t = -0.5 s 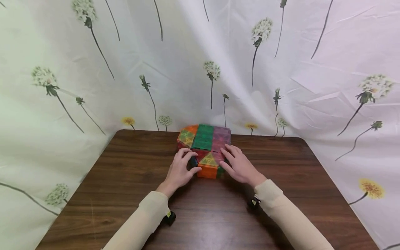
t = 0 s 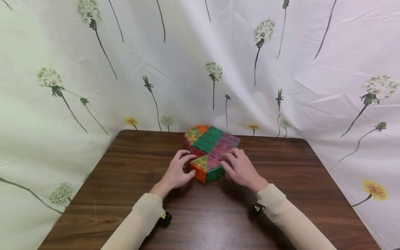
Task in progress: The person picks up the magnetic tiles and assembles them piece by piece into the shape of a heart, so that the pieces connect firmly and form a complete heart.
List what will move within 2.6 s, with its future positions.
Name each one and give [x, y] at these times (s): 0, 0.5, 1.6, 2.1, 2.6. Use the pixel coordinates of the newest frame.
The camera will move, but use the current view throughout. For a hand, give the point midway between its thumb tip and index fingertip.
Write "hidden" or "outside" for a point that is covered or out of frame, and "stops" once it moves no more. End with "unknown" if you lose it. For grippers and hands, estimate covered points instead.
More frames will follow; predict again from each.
left hand: [189, 163] [195, 165] [175, 163] [177, 156] [182, 152]
right hand: [215, 157] [228, 142] [224, 154] [215, 164] [220, 160]

